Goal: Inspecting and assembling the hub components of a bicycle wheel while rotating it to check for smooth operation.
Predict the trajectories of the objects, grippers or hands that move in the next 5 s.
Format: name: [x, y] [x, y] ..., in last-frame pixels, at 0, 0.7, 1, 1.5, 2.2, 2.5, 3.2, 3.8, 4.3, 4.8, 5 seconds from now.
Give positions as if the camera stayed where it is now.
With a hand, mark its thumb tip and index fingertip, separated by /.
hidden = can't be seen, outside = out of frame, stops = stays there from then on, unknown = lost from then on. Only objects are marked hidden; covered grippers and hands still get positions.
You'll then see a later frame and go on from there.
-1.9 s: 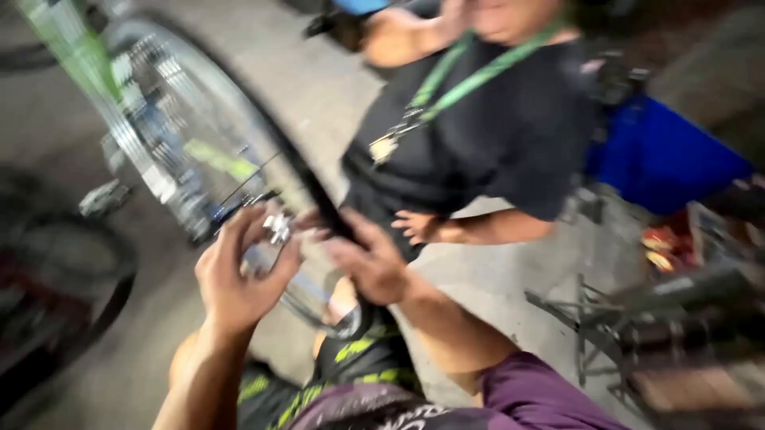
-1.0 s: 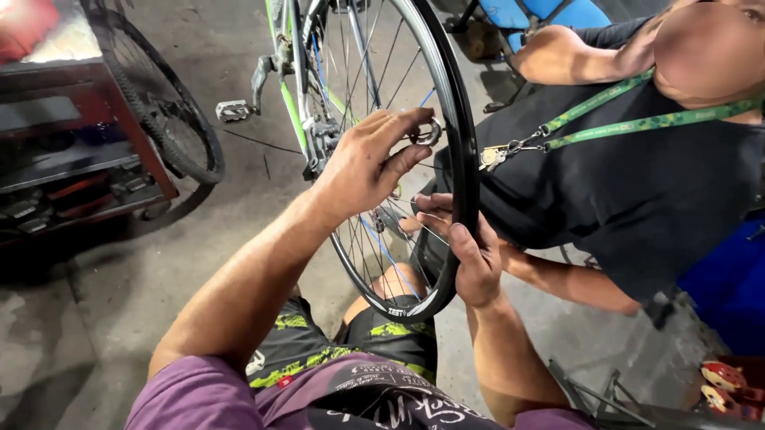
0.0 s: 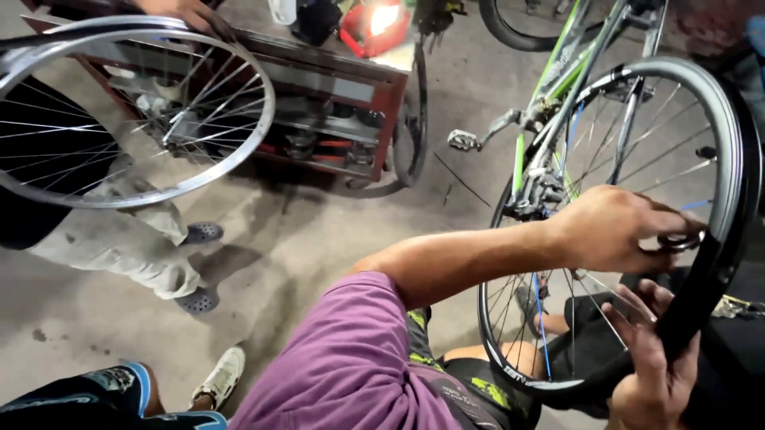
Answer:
black-rimmed spoked bicycle wheel: [616, 227] [612, 241] [642, 242] [645, 246] [647, 254] [663, 235] [632, 220] [619, 213] [641, 232] [666, 235] [667, 234]
round silver spoke wrench: [679, 239] [640, 250] [622, 260] [634, 253] [602, 256] [602, 250] [604, 199] [669, 221] [643, 225] [616, 224] [603, 227]
left hand: [669, 258]/[702, 227] [645, 243]/[649, 239] [644, 247]/[633, 251] [644, 247]/[653, 263] [625, 235]/[627, 238] [604, 271]/[622, 240] [611, 223]/[610, 180] [680, 248]/[680, 212] [644, 254]/[632, 218] [629, 249]/[624, 211] [610, 241]/[616, 215]
right hand: [665, 327]/[658, 294] [597, 323]/[674, 283] [675, 320]/[676, 278] [660, 260]/[669, 270] [625, 297]/[625, 274] [617, 305]/[649, 276] [597, 315]/[618, 281] [612, 314]/[630, 284] [595, 316]/[621, 290] [615, 326]/[622, 300] [614, 325]/[628, 290]

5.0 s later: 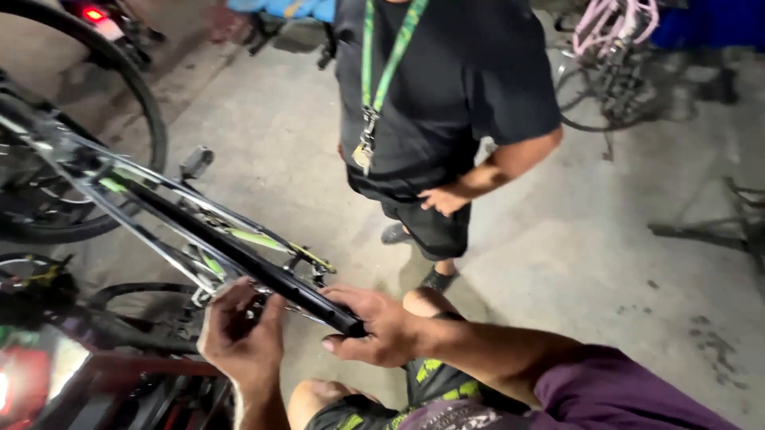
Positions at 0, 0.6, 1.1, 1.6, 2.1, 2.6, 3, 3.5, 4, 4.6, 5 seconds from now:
black-rimmed spoked bicycle wheel: [261, 275] [259, 275] [259, 281] [248, 288] [245, 293] [246, 281] [254, 282] [253, 281] [247, 290] [251, 288] [255, 293]
round silver spoke wrench: [258, 300] [254, 295] [262, 288] [275, 291] [278, 298] [284, 293] [288, 293] [293, 302] [297, 299] [284, 305] [282, 302]
left hand: [276, 292]/[249, 288] [284, 279]/[253, 285] [291, 280]/[257, 283] [305, 290]/[270, 290] [303, 296]/[272, 299] [307, 295]/[292, 285] [288, 298]/[280, 270] [283, 297]/[294, 285] [276, 293]/[290, 272] [304, 305]/[285, 280] [302, 307]/[302, 283]
right hand: [329, 343]/[312, 307] [324, 342]/[317, 317] [306, 332]/[291, 256] [290, 330]/[263, 276] [315, 310]/[306, 291] [309, 316]/[293, 258] [311, 328]/[295, 267] [310, 328]/[300, 273] [298, 330]/[291, 283] [302, 327]/[291, 275] [306, 334]/[289, 271]

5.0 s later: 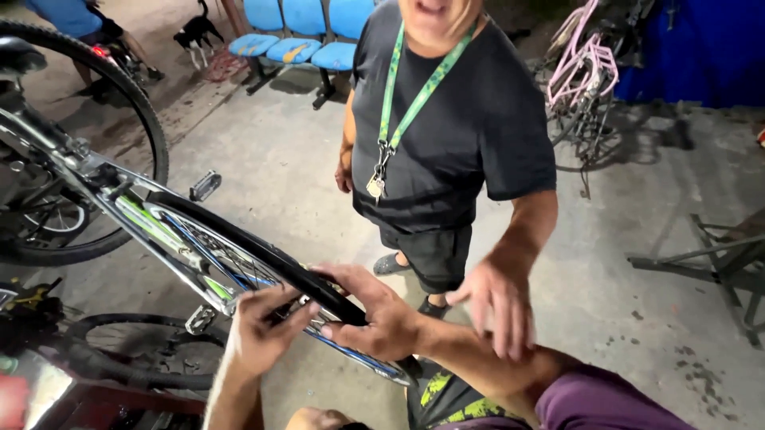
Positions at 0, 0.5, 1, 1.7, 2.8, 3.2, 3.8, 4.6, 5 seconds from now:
black-rimmed spoked bicycle wheel: [281, 289] [273, 286] [269, 286] [263, 288] [291, 288] [282, 282] [287, 284] [268, 299] [265, 297]
round silver spoke wrench: [301, 302] [312, 304] [291, 304] [258, 308] [288, 305] hidden hidden [312, 301] [316, 314]
left hand: [320, 308]/[321, 284] [301, 286]/[311, 306] [299, 319]/[294, 319] [279, 309]/[267, 315] [301, 310]/[295, 295] [276, 304]/[284, 295] [294, 298]/[304, 296] [297, 298]/[312, 298] [333, 325]/[317, 295]
right hand: [329, 329]/[313, 269] [330, 331]/[321, 284] [329, 337]/[298, 298] [346, 341]/[325, 294] [338, 338]/[305, 271] [347, 336]/[310, 280] [322, 302]/[294, 289] [338, 301]/[335, 312] [349, 336]/[341, 317]

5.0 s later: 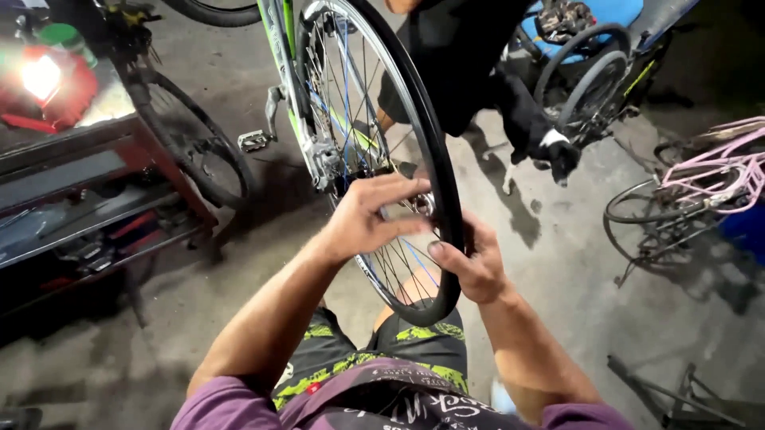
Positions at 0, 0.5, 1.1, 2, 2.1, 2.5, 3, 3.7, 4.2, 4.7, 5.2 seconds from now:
black-rimmed spoked bicycle wheel: [378, 158] [374, 154] [389, 159] [411, 160] [415, 164] [397, 166] [395, 162] [384, 160] [377, 154] [389, 158] [399, 166]
round silver spoke wrench: [421, 204] [400, 173] [410, 178] hidden hidden hidden [408, 204] [414, 224] [403, 181] [415, 181] [406, 180]
left hand: [428, 224]/[433, 189] [418, 187]/[394, 135] [423, 189]/[411, 165] [406, 184]/[410, 181] [411, 193]/[416, 193] [397, 205]/[412, 200] [411, 199]/[428, 206] [420, 243]/[424, 204] [414, 194]/[403, 164] [426, 195]/[418, 166] [411, 190]/[416, 161]
right hand: [426, 244]/[427, 224] [414, 209]/[415, 159] [418, 213]/[425, 164] [454, 223]/[444, 185] [448, 215]/[444, 178] [429, 210]/[427, 200] [447, 219]/[420, 203] [425, 225]/[433, 181] [409, 236]/[418, 174] [411, 239]/[415, 189] [407, 233]/[416, 183]

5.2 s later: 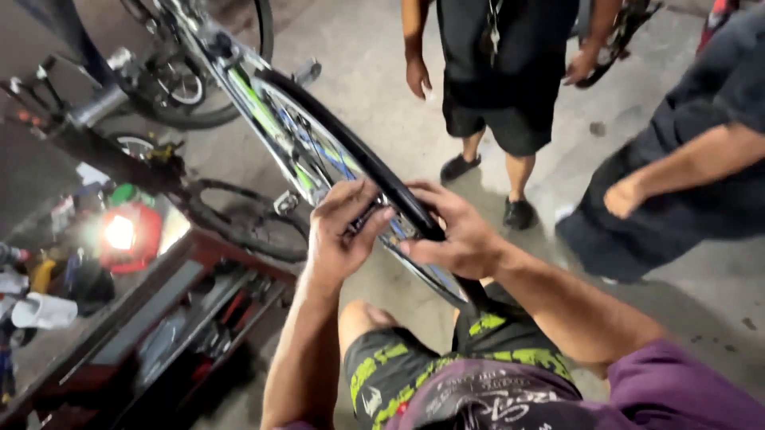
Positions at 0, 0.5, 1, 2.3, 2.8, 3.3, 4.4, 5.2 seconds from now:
black-rimmed spoked bicycle wheel: [368, 193] [354, 192] [346, 195] [346, 195] [371, 200] [387, 193] [360, 186] [350, 188]
round silver spoke wrench: [379, 203] [373, 201] [377, 207] [373, 192] [384, 191] hidden [408, 232] [373, 197]
left hand: [389, 208]/[380, 183] [383, 206]/[366, 179] [394, 206]/[370, 184] [376, 203]/[380, 182] [390, 172]/[392, 180] [363, 201]/[377, 203] [427, 241]/[407, 213] [395, 204]/[367, 179]
right hand: [400, 250]/[391, 201] [394, 244]/[383, 204] [396, 241]/[386, 206] [415, 238]/[398, 160] [434, 210]/[408, 192] [399, 201]/[380, 183] [423, 272]/[417, 220] [401, 237]/[389, 200]

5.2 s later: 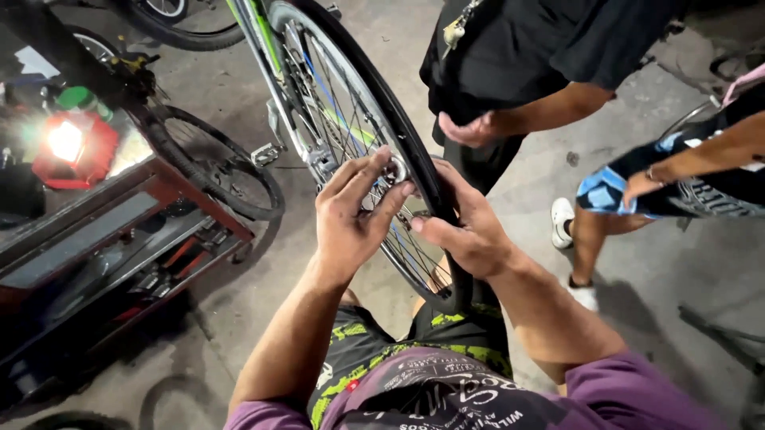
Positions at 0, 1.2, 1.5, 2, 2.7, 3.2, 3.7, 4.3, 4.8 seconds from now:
black-rimmed spoked bicycle wheel: [368, 155] [381, 160] [396, 158] [393, 172] [374, 176] [398, 180] [367, 183] [365, 167] [369, 174]
round silver spoke wrench: [392, 171] [394, 200] [396, 200] [399, 200] [404, 199] [394, 206] [307, 255] [356, 333] [360, 327]
left hand: [413, 183]/[391, 149] [400, 178]/[400, 199] [405, 187]/[402, 204] [390, 191]/[413, 196] [410, 175]/[417, 211] [422, 213]/[403, 194] [324, 262]/[318, 246] [373, 329]/[368, 329] [375, 324]/[371, 323]
right hand: [410, 219]/[405, 178] [415, 238]/[420, 186] [454, 207]/[431, 190] [420, 192]/[429, 188] [422, 235]/[414, 222] [415, 241]/[419, 202] [418, 254]/[413, 241] [403, 242]/[387, 258] [411, 255]/[396, 256]

